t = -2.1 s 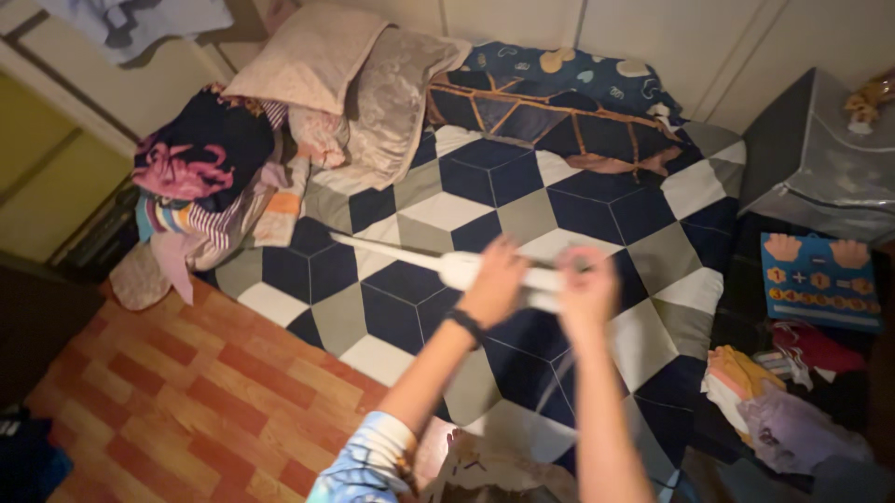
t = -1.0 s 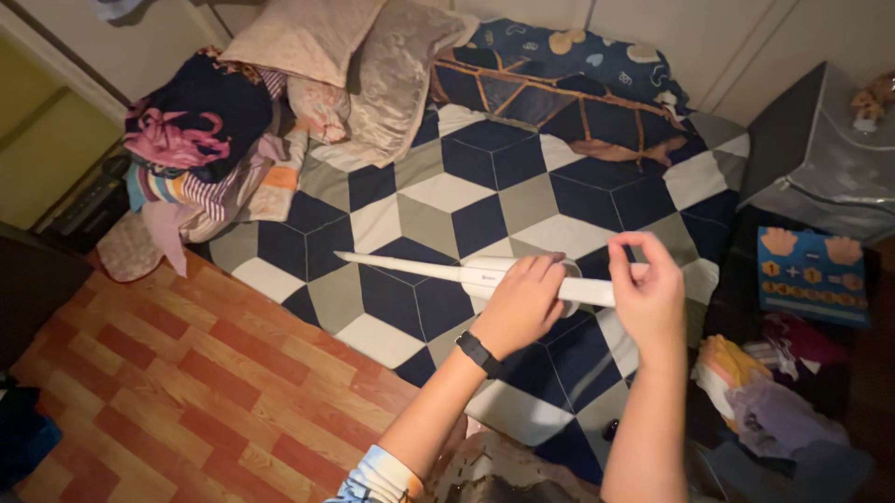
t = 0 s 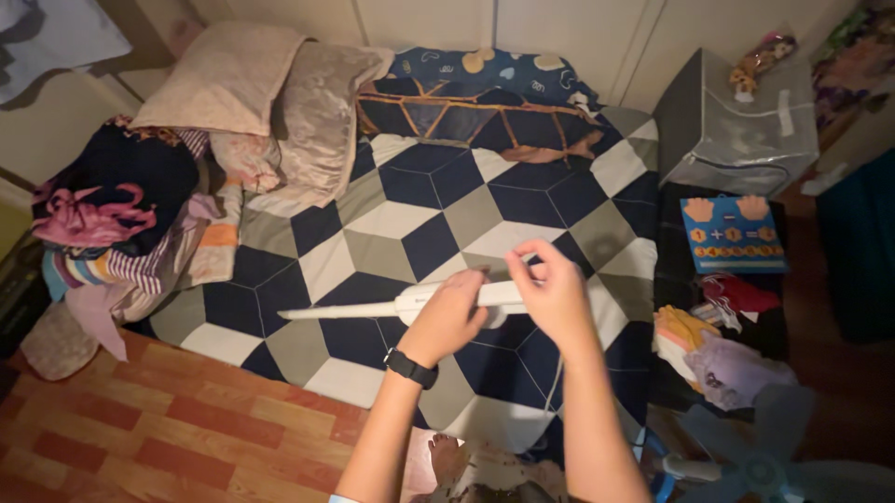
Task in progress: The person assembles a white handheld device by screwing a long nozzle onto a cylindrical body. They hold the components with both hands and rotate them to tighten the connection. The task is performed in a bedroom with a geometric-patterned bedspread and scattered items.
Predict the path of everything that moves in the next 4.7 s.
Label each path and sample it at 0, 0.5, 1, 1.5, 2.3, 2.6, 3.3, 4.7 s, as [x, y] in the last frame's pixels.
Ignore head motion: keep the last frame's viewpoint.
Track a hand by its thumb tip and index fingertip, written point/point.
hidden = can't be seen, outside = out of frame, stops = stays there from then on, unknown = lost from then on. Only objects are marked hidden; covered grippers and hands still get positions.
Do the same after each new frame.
white handheld vacuum with long nozzle: [424, 303] [359, 314] [284, 322] [279, 321] [301, 337] [333, 341] [361, 361] [499, 345]
left hand: [483, 311]/[484, 285] [414, 322]/[415, 300] [347, 341]/[342, 314] [337, 324]/[342, 294] [364, 325]/[370, 295] [401, 333]/[388, 303] [423, 348]/[412, 319] [580, 340]/[586, 313]
right hand: [510, 260]/[516, 261] [423, 285]/[429, 285] [343, 326]/[349, 322] [321, 290]/[346, 288] [363, 297]/[378, 288] [401, 305]/[410, 301] [427, 331]/[435, 324] [628, 283]/[636, 288]

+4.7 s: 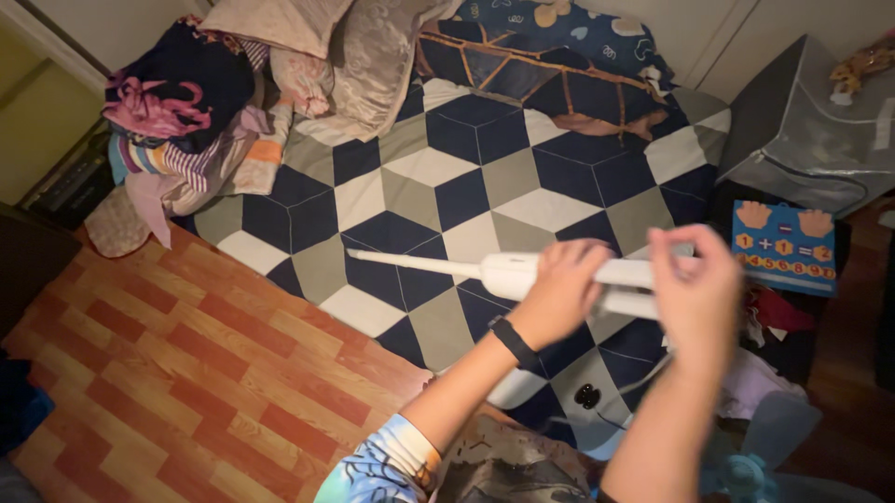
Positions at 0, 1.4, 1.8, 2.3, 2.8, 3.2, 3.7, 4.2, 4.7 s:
white handheld vacuum with long nozzle: [515, 275] [440, 239] [470, 239] [480, 255] [486, 272] [463, 266] [431, 259] [416, 273] [449, 289]
left hand: [594, 287]/[607, 261] [479, 267]/[484, 244] [531, 262]/[535, 239] [539, 275]/[549, 253] [562, 291]/[572, 262] [528, 278]/[534, 252] [493, 264]/[500, 241] [477, 282]/[479, 255] [530, 285]/[528, 270]
right hand: [656, 234]/[663, 242] [501, 255]/[508, 249] [562, 229]/[572, 223] [580, 238]/[584, 245] [606, 243]/[623, 238] [560, 234]/[569, 244] [533, 229]/[542, 227] [503, 245]/[510, 248] [565, 245]/[590, 225]

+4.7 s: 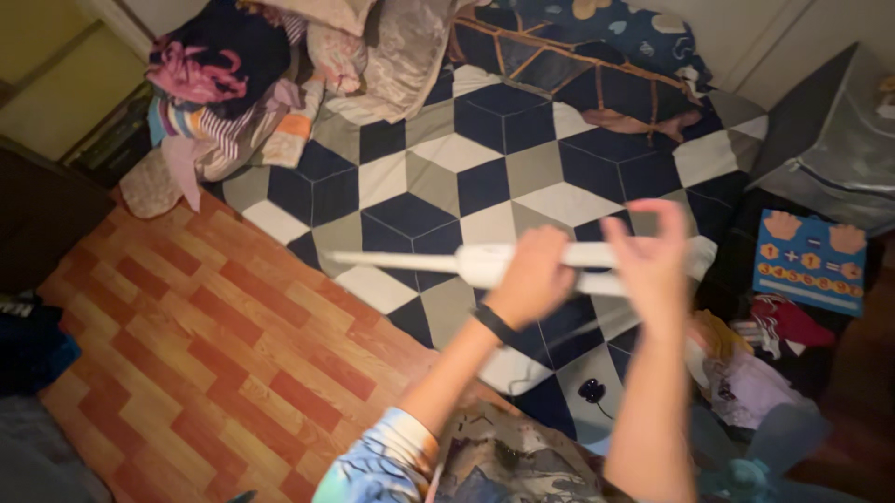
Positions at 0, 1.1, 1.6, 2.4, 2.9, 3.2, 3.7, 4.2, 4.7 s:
white handheld vacuum with long nozzle: [485, 265] [566, 296] [561, 296] [552, 277] [530, 269] [546, 266] [599, 273] [524, 233] [558, 260]
left hand: [565, 267]/[565, 251] [666, 306]/[676, 280] [655, 309]/[667, 281] [624, 294]/[635, 267] [590, 292]/[603, 264] [599, 293]/[614, 269] [655, 313]/[688, 290] [562, 262]/[579, 238] [626, 281]/[646, 247]
right hand: [607, 227]/[633, 208] [731, 248]/[738, 249] [714, 269]/[721, 266] [669, 266]/[682, 257] [622, 263]/[629, 264] [641, 274]/[646, 269] [723, 289]/[731, 287] [602, 242]/[621, 233] [677, 240]/[692, 238]

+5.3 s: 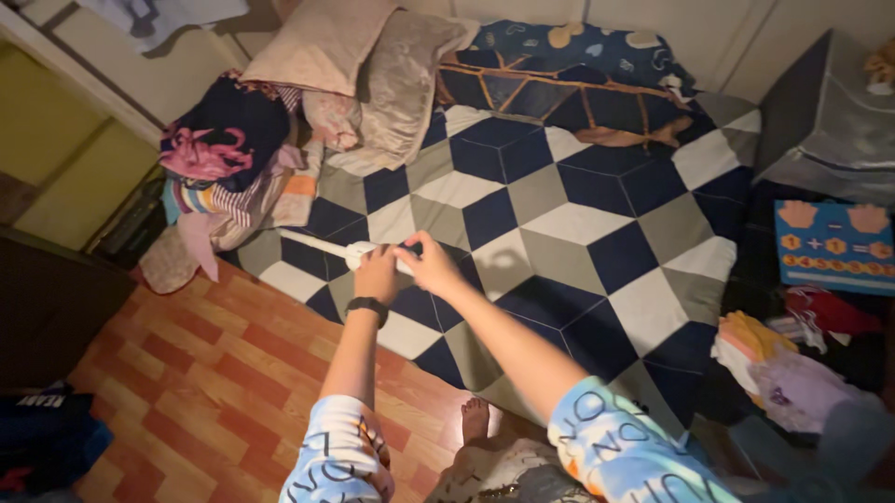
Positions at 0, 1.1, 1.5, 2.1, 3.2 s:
white handheld vacuum with long nozzle: [361, 256] [358, 258] [375, 254] [416, 263] [463, 245]
left hand: [395, 268]/[397, 249] [400, 276]/[404, 249] [420, 263]/[428, 240] [464, 275]/[474, 246] [511, 270]/[523, 239]
right hand: [396, 252]/[408, 245] [403, 274]/[407, 253] [440, 242]/[443, 231] [485, 238]/[489, 237] [544, 235]/[551, 238]

